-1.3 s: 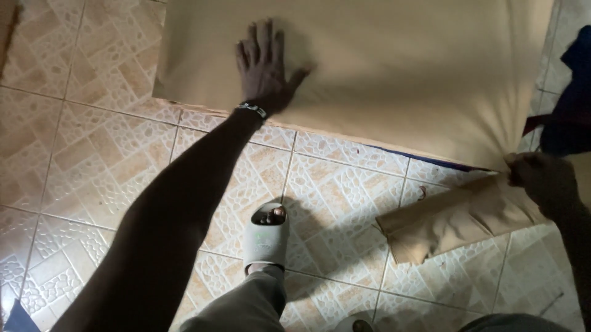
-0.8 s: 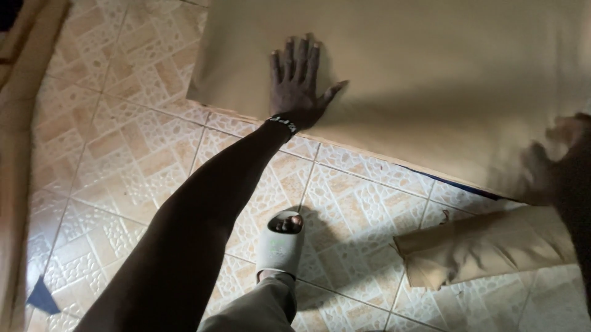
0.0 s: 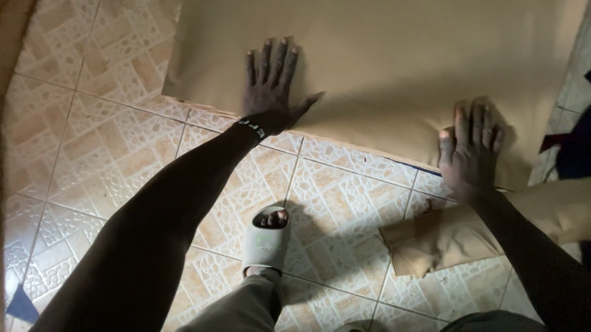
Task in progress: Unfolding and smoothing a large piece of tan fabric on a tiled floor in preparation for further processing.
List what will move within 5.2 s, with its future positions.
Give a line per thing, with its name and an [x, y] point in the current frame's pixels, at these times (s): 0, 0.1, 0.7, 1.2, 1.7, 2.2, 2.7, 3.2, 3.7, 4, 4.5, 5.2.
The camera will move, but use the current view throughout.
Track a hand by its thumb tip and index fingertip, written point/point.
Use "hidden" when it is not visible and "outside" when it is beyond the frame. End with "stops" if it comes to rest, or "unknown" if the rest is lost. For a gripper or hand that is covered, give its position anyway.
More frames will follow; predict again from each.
large tan fabric sheet: [374, 69] [374, 70] [354, 72] [361, 64] [369, 56] [374, 67] [359, 57] [360, 58] [364, 55] stops
left hand: [321, 96]/[296, 45] [320, 101]/[297, 48] [316, 102]/[294, 50] [314, 107]/[291, 59] [291, 86]/[284, 69] [323, 84]/[307, 62] [367, 115]/[363, 65] [367, 115]/[364, 65] [367, 117]/[365, 64] [367, 117]/[365, 64] [365, 118]/[363, 65] [303, 80]/[282, 37]
right hand: [443, 136]/[458, 109] [434, 151]/[447, 121] [373, 87]/[384, 72] [330, 113]/[326, 83] [333, 193]/[311, 170] [403, 153]/[396, 134] [487, 169]/[486, 159] [501, 178]/[501, 172] [500, 177]/[504, 171] [509, 177]/[513, 173] [479, 142]/[500, 122] [445, 150]/[470, 117]

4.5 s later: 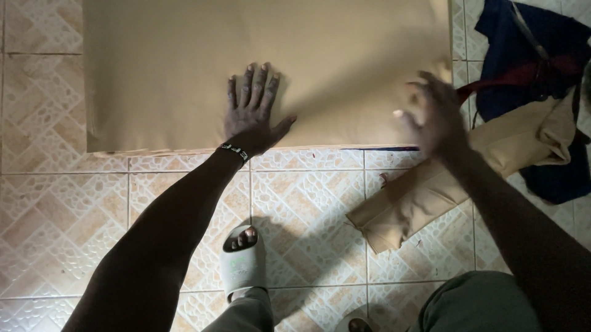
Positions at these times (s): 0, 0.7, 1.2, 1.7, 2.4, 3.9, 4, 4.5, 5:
large tan fabric sheet: [272, 63] [278, 63] [276, 53] [277, 52] [272, 56] [274, 23] [274, 21] [268, 16] [263, 31]
left hand: [296, 118]/[277, 71] [227, 100]/[194, 65] [114, 97]/[95, 113] [109, 112]/[107, 131] [95, 128]/[94, 143] [194, 93]/[147, 66] [196, 93]/[149, 65] stops
right hand: [399, 111]/[410, 89] [377, 127]/[387, 91] [378, 125]/[387, 90] [376, 124]/[385, 89] [377, 123]/[386, 90] [400, 111]/[423, 75] [402, 111]/[424, 73] [395, 92]/[417, 73] [417, 79]/[457, 61]

